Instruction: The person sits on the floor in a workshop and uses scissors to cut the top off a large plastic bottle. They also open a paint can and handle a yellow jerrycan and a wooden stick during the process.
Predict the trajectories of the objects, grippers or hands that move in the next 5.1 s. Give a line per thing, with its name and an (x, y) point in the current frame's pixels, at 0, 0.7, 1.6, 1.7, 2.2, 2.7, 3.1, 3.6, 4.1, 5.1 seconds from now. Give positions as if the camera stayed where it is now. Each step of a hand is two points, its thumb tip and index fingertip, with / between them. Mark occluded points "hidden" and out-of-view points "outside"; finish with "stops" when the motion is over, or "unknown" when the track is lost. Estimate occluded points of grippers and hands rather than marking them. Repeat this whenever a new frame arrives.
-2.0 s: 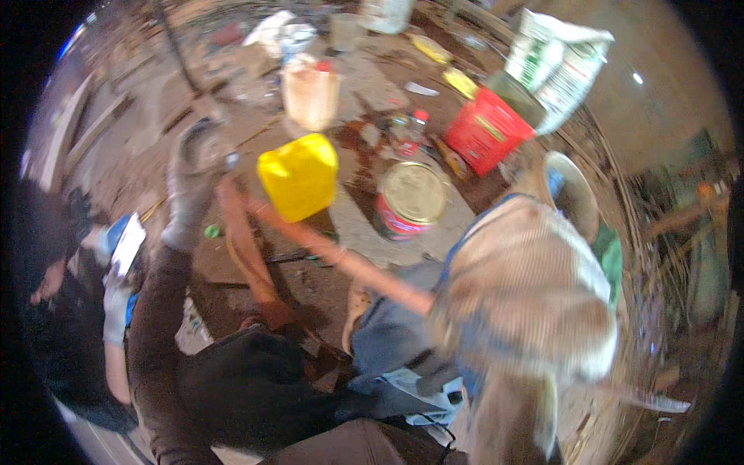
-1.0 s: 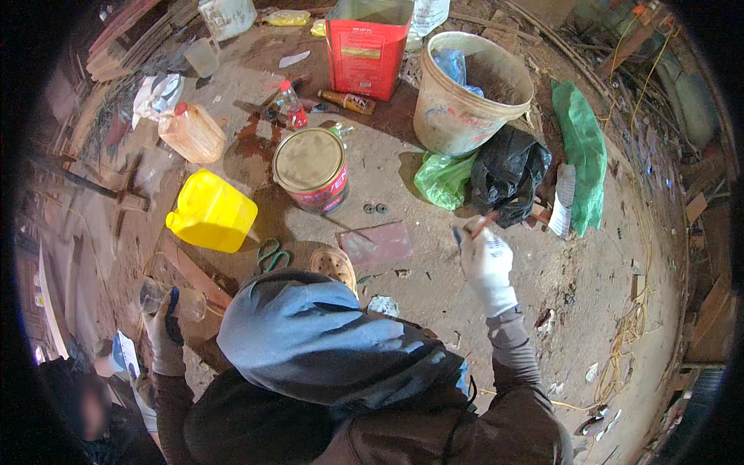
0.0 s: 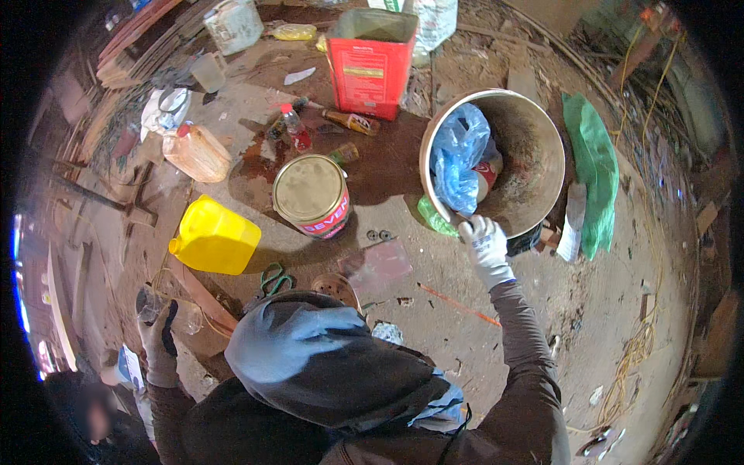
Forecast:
small clear plastic cup: (163, 309) (170, 303) (199, 324) (208, 320) (220, 292) stops
dirty beige plastic bucket: (493, 163) (471, 170) (469, 125) (472, 127) (455, 128) stops
green-handled scissors: (270, 286) (270, 286) (270, 286) (270, 286) (270, 286) (278, 293) (359, 263) (387, 223) (366, 199) (340, 192)
left hand: (165, 307)/(154, 290) (173, 302)/(158, 279) (211, 326)/(194, 305) (218, 321)/(205, 303) (229, 288)/(215, 287) (252, 320)/(235, 329) (282, 257)/(256, 229) (308, 229)/(298, 186) (306, 207)/(301, 188) (313, 203)/(309, 187)
right hand: (465, 231)/(466, 228) (419, 222)/(427, 205) (501, 133)/(493, 122) (508, 136)/(501, 124) (312, 278)/(302, 274) (292, 280)/(276, 283) (379, 273)/(370, 250) (410, 244)/(398, 209) (399, 210)/(375, 183) (374, 194)/(354, 169)

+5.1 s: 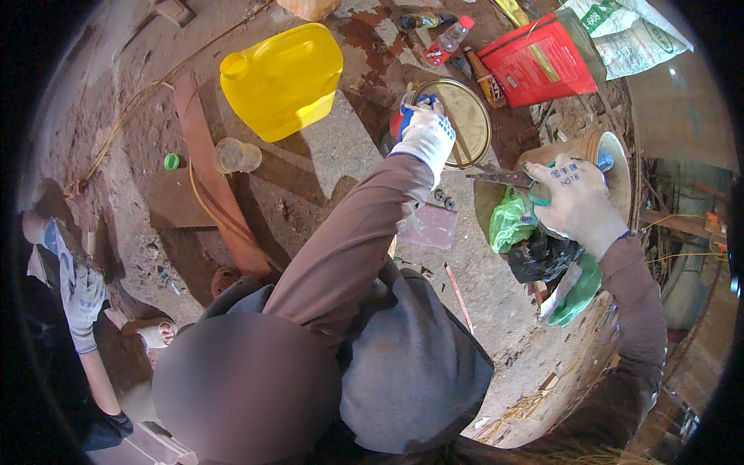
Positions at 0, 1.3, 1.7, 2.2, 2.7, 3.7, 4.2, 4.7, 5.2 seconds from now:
green-handled scissors: (521, 181) (513, 180) (515, 195) (488, 227) (515, 190) (506, 203) (502, 190) (502, 204) (479, 228)
left hand: (435, 135)/(437, 115) (429, 136)/(430, 112) (418, 155)/(431, 109) (416, 160)/(435, 109) (408, 159)/(426, 111) (409, 85)/(411, 82) (399, 84)/(402, 84) (394, 84)/(403, 84) (405, 73)/(421, 84)
right hand: (538, 206)/(534, 167) (517, 209)/(525, 170) (521, 227)/(521, 182) (478, 250)/(499, 214) (522, 211)/(512, 173) (509, 245)/(513, 202) (503, 228)/(502, 183) (491, 237)/(499, 193) (469, 253)/(489, 225)

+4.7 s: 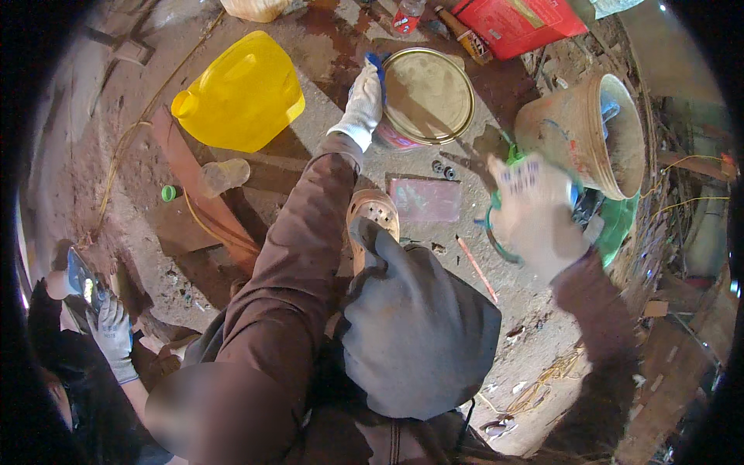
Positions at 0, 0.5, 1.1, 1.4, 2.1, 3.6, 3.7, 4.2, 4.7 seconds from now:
green-handled scissors: (493, 178) (479, 202) (478, 201) (445, 201) (515, 176) (501, 176) (500, 185) (447, 201) (506, 210)
left hand: (364, 65)/(377, 62) (369, 53)/(394, 58) (368, 56)/(385, 60) (379, 67)/(377, 62) (382, 68)/(376, 62) (373, 61)/(370, 60) (378, 60)/(372, 58) (379, 61)/(375, 61) (381, 84)/(371, 89)
right hand: (491, 212)/(494, 162) (476, 226)/(492, 194) (466, 226)/(488, 192) (419, 215)/(456, 181) (526, 209)/(522, 166) (505, 215)/(508, 170) (490, 210)/(506, 172) (433, 215)/(456, 190) (515, 233)/(516, 200)

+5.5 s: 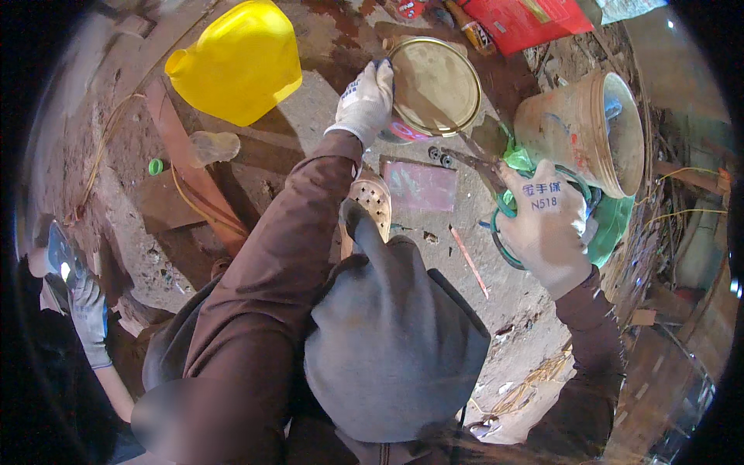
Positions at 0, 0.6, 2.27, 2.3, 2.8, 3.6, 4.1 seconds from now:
green-handled scissors: (496, 179) (457, 197) (481, 191) (482, 191) (523, 207) (511, 208) (511, 201)
round paint can with gold lid: (431, 90) (417, 87) (429, 93) (428, 94) (451, 105) stops
left hand: (386, 65)/(371, 66) (363, 70)/(361, 72) (398, 131)/(371, 66) (406, 140)/(372, 68) (432, 153)/(401, 102) (410, 111)/(425, 124) (424, 126)/(411, 120)
right hand: (506, 216)/(508, 169) (437, 223)/(466, 194) (482, 224)/(494, 179) (485, 225)/(497, 180) (521, 234)/(529, 199) (508, 239)/(522, 198) (517, 238)/(523, 196)

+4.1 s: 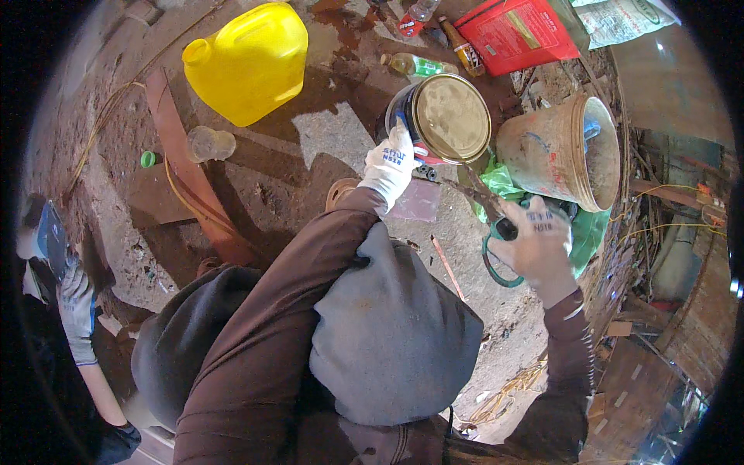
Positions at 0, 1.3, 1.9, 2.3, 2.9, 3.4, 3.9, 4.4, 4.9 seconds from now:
green-handled scissors: (493, 210) (480, 218) (448, 214) (411, 218) (468, 230) (454, 237) (457, 240) (461, 225) (490, 234)
round paint can with gold lid: (442, 120) (440, 118) (438, 117) (427, 108) (443, 115) (440, 111) (439, 119) (439, 118) (464, 125)
left hand: (413, 139)/(401, 132) (406, 144)/(399, 123) (404, 140)/(398, 133) (383, 141)/(382, 106) (442, 151)/(446, 137) (436, 143)/(443, 135) (415, 143)/(445, 117) (413, 154)/(451, 76) (444, 162)/(462, 85)
right hand: (497, 244)/(504, 207) (473, 244)/(491, 206) (428, 236)/(454, 196) (392, 227)/(407, 219) (453, 257)/(478, 235) (443, 264)/(461, 239) (448, 269)/(465, 245) (447, 250)/(469, 227) (486, 264)/(503, 238)

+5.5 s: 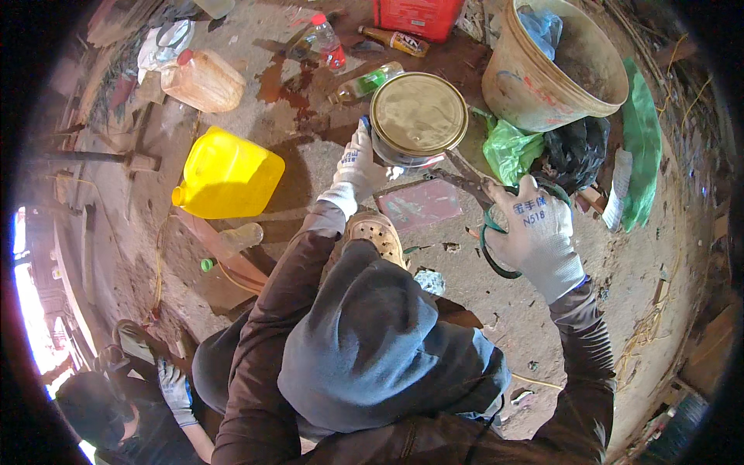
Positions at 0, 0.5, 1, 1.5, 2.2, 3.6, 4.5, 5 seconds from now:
green-handled scissors: (487, 195) (484, 198) (465, 204) (465, 213) (439, 208) (441, 223) (471, 211) (487, 203)
round paint can with gold lid: (416, 120) (418, 118) (416, 118) (418, 118) (421, 118) (412, 116) (419, 119) (441, 121)
left hand: (397, 168)/(360, 117) (395, 161)/(366, 115) (391, 166)/(367, 115) (392, 171)/(360, 118) (385, 170)/(378, 130) (449, 144)/(461, 133) (394, 171)/(388, 159) (451, 175)/(440, 174)
right hand: (496, 228)/(498, 188) (493, 233)/(497, 188) (468, 229)/(474, 183) (461, 248)/(482, 211) (423, 226)/(449, 189) (431, 251)/(452, 214) (469, 253)/(488, 205) (478, 248)/(499, 210)

